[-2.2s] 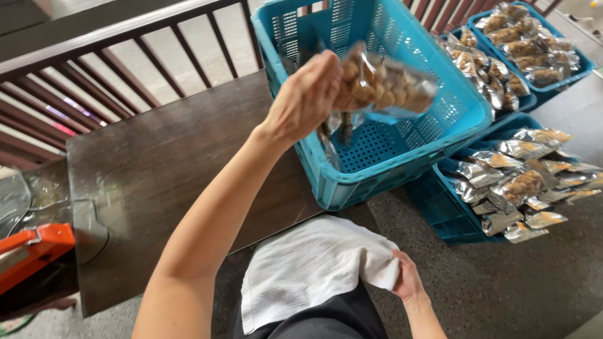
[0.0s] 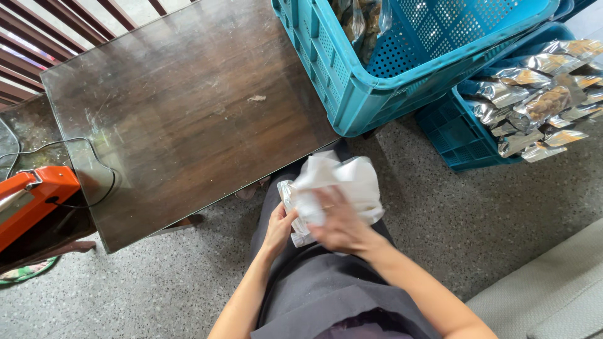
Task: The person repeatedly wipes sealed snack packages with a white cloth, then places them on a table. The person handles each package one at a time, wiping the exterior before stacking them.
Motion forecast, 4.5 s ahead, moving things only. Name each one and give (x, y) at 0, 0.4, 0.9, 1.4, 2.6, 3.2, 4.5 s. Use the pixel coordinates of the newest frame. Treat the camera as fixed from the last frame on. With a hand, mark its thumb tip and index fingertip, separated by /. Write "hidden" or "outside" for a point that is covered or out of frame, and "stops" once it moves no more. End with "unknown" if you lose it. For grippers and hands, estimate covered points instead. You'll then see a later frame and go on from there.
white cloth: (341, 188) (346, 189) (430, 201) (348, 207) (328, 195) (265, 229) (319, 201)
foil snack pouch with clear front: (294, 207) (313, 192) (342, 201) (310, 210) (258, 220) outside (291, 245)
left hand: (298, 208)/(301, 199) (295, 202)/(298, 195) (308, 216)/(314, 208) (292, 220)/(296, 215) (260, 228)/(255, 220) (45, 327)/outside (236, 219)/(235, 214)
right hand: (314, 226)/(314, 193) (347, 173)/(355, 177) (479, 193)/(450, 168) (336, 187)/(341, 185) (358, 160)/(341, 156) (339, 191)/(309, 181) (363, 178)/(346, 178)

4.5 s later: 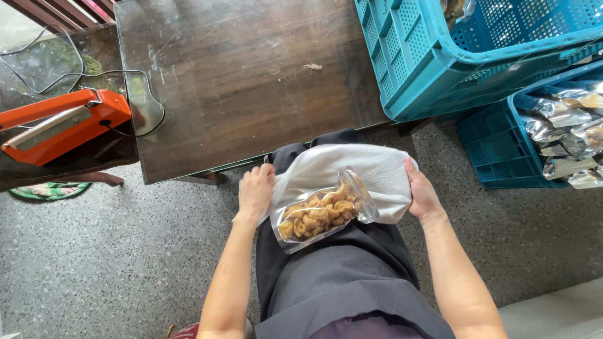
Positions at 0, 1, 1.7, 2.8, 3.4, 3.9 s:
white cloth: (358, 174) (347, 183) (366, 174) (344, 172) (345, 181) (347, 183)
foil snack pouch with clear front: (320, 212) (317, 194) stops
left hand: (273, 176)/(272, 171) (332, 154)/(331, 152) (339, 160)/(324, 154) (338, 161)/(329, 154) (327, 157)/(328, 153) (329, 152)/(329, 151)
right hand: (408, 160)/(389, 159) (354, 191)/(362, 194) (394, 159)/(384, 154) (353, 172)/(353, 158) (336, 165)/(344, 160) (343, 178)/(346, 171)

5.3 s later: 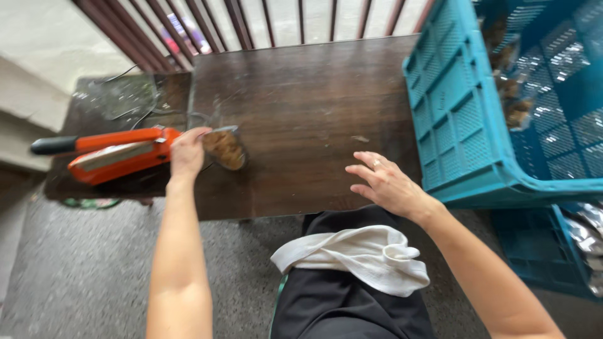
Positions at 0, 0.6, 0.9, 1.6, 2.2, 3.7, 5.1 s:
white cloth: (358, 256) (358, 256) (358, 256) (358, 256) (380, 254) (365, 237) (363, 232)
foil snack pouch with clear front: hidden (509, 122) (514, 127) (481, 169) (321, 227) (313, 254) (318, 263)
left hand: (200, 135)/(207, 129) (182, 138)/(188, 116) (290, 87)/(301, 62) (493, 128)/(489, 103) (275, 217)/(285, 215) (319, 258)/(315, 237) (313, 278)/(321, 271)
right hand: (352, 188)/(349, 168) (512, 112)/(541, 114) (544, 108)/(552, 108) (529, 124)/(527, 111) (426, 233)/(419, 227) (317, 266)/(318, 245) (323, 256)/(323, 242)

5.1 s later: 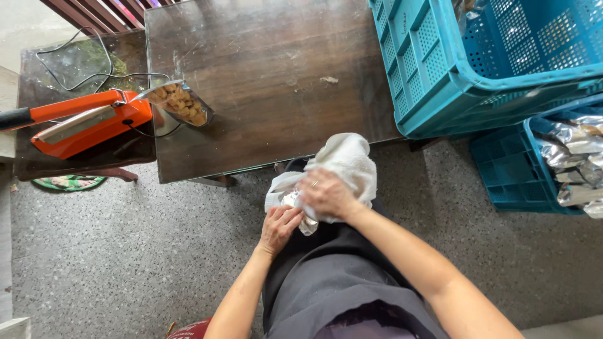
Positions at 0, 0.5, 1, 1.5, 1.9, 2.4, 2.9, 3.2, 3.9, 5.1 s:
white cloth: (339, 169) (344, 164) (364, 167) (348, 169) (349, 174) (359, 176) (351, 182) (357, 172) (368, 174) (356, 168)
foil snack pouch with clear front: (300, 205) (304, 198) (305, 210) (316, 206) (321, 203) (321, 199) (319, 200) (323, 198) (328, 196) (325, 192)
left hand: (296, 220)/(303, 212) (296, 216)/(302, 208) (317, 183)/(331, 180) (328, 163)/(325, 162) (339, 166)/(343, 161) (338, 162)/(338, 156) (329, 161)/(331, 153) (331, 159)/(331, 155) (348, 165)/(339, 158) (333, 152)/(331, 149)
right hand: (302, 195)/(301, 183) (314, 180)/(313, 172) (405, 129)/(379, 129) (350, 158)/(341, 164) (346, 172)/(348, 169) (358, 185)/(362, 186) (340, 166)/(345, 166) (363, 183)/(366, 175) (383, 177)/(378, 177) (348, 177)/(345, 174)

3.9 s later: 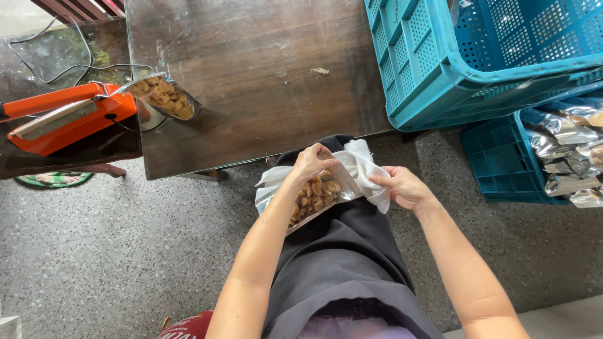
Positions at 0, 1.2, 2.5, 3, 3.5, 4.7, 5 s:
white cloth: (358, 171) (347, 165) (327, 178) stops
foil snack pouch with clear front: (318, 193) (315, 189) (172, 52) (158, 72) (148, 66) stops
foil snack pouch with clear front: hidden hidden hidden hidden outside (338, 118) (296, 163)
left hand: (338, 163)/(329, 155) (323, 149)/(321, 146) (145, 35)/(153, 26) (125, 62)/(137, 55) (139, 55)/(125, 29) (391, 6)/outside (261, 146)/(278, 122)
right hand: (373, 175)/(368, 174) (338, 174)/(336, 171) (317, 153)/(316, 138) (333, 76)/(329, 57) outside unknown

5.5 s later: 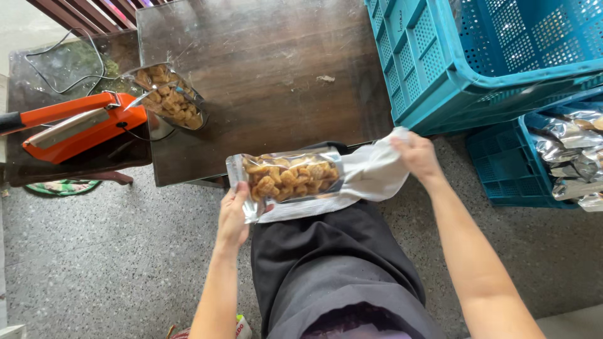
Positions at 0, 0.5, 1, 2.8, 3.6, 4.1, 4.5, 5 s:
white cloth: (367, 177) (384, 185) (338, 170) (321, 173) (315, 168) (353, 158) (352, 168) (343, 167)
foil snack pouch with clear front: (287, 177) (311, 183) (287, 191) (275, 203) (283, 211) (292, 195) (316, 188) (316, 188)
left hand: (243, 182)/(256, 176) (278, 190)/(285, 182) (284, 193)/(286, 183) (286, 217)/(287, 211) (282, 219)/(282, 216) (295, 171)/(300, 167) (326, 149)/(329, 136) (324, 150)/(324, 146)
right hand: (395, 141)/(391, 141) (422, 169)/(415, 171) (300, 199)/(299, 170) (299, 194)/(288, 184) (284, 205)/(281, 187) (395, 125)/(370, 125) (358, 174)/(353, 175) (333, 153)/(331, 150)

